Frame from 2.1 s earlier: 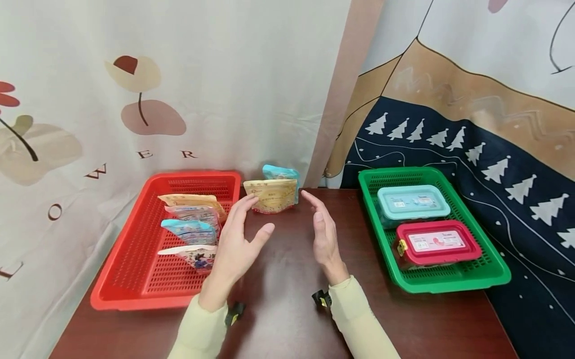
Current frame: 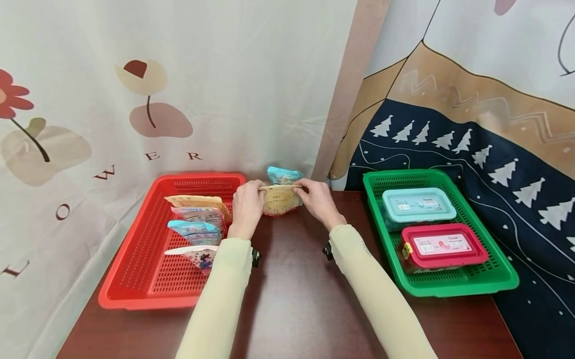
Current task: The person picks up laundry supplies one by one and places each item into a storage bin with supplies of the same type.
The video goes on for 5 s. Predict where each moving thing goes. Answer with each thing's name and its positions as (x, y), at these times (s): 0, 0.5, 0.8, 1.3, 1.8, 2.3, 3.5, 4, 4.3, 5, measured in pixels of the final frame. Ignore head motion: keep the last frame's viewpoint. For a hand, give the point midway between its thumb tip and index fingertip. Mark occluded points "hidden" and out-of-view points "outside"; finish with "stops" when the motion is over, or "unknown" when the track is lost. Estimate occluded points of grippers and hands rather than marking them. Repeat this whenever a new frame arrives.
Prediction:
yellow pouch with red bottom: (279, 198) (282, 202) (286, 205) (286, 210) (283, 212) (270, 215) (201, 234) (182, 244) (179, 253) (185, 261)
left hand: (257, 188) (259, 189) (262, 191) (262, 195) (258, 193) (240, 191) (160, 214) (141, 227) (138, 236) (152, 250)
right hand: (284, 188) (288, 188) (292, 189) (295, 194) (296, 193) (285, 196) (219, 220) (196, 236) (191, 240) (191, 249)

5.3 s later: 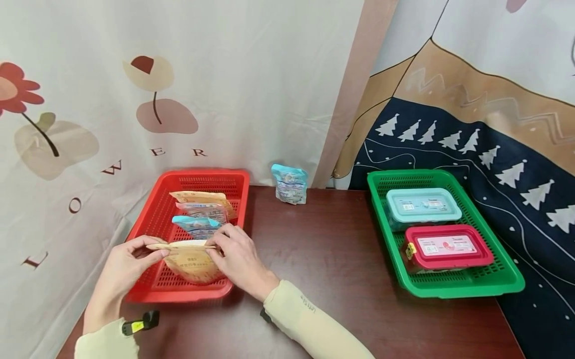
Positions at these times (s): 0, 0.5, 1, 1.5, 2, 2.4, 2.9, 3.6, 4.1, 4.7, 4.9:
yellow pouch with red bottom: (190, 261) (194, 267) (198, 263) (201, 247) (199, 246) (193, 249) stops
left hand: (158, 250) (166, 246) (177, 253) (178, 233) (177, 238) (173, 233) (157, 228) (159, 210) (235, 191) (274, 178) (270, 173)
right hand: (198, 249) (203, 248) (209, 249) (211, 228) (212, 228) (211, 231) (222, 231) unknown

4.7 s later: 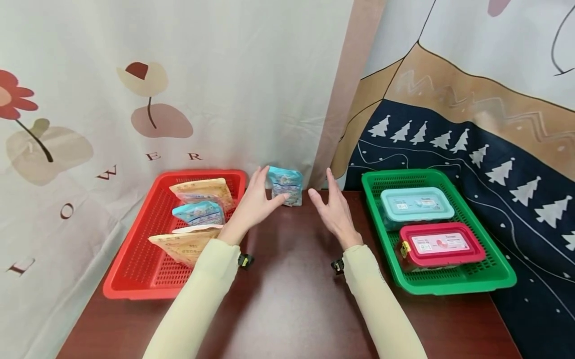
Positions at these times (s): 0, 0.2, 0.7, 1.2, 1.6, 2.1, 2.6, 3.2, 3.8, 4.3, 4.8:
blue laundry pod pouch: (286, 186) (286, 186) (287, 187) (288, 189) (290, 197) (290, 204) (290, 210) (283, 214) (261, 223) (235, 237) (206, 249)
left hand: (269, 180) (265, 175) (266, 169) (268, 177) (272, 185) (271, 190) (271, 197) (263, 202) (236, 212) (206, 224) (173, 237)
right hand: (312, 179) (305, 177) (293, 174) (289, 181) (293, 185) (296, 191) (297, 197) (292, 204) (269, 214) (241, 227) (207, 242)

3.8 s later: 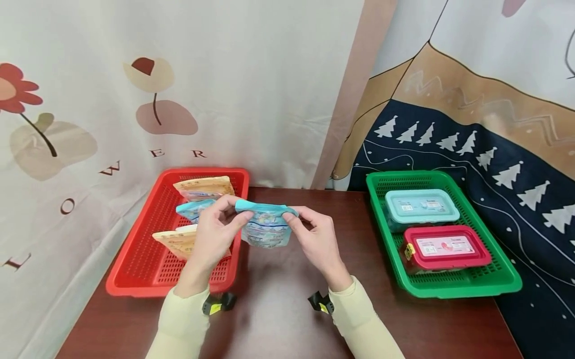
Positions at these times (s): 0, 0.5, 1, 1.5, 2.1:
blue laundry pod pouch: (266, 223) (240, 237) (210, 249) (191, 254) (195, 257)
left hand: (242, 211) (211, 223) (177, 236) (159, 245) (167, 248)
right hand: (274, 214) (246, 227) (212, 242) (193, 248) (196, 249)

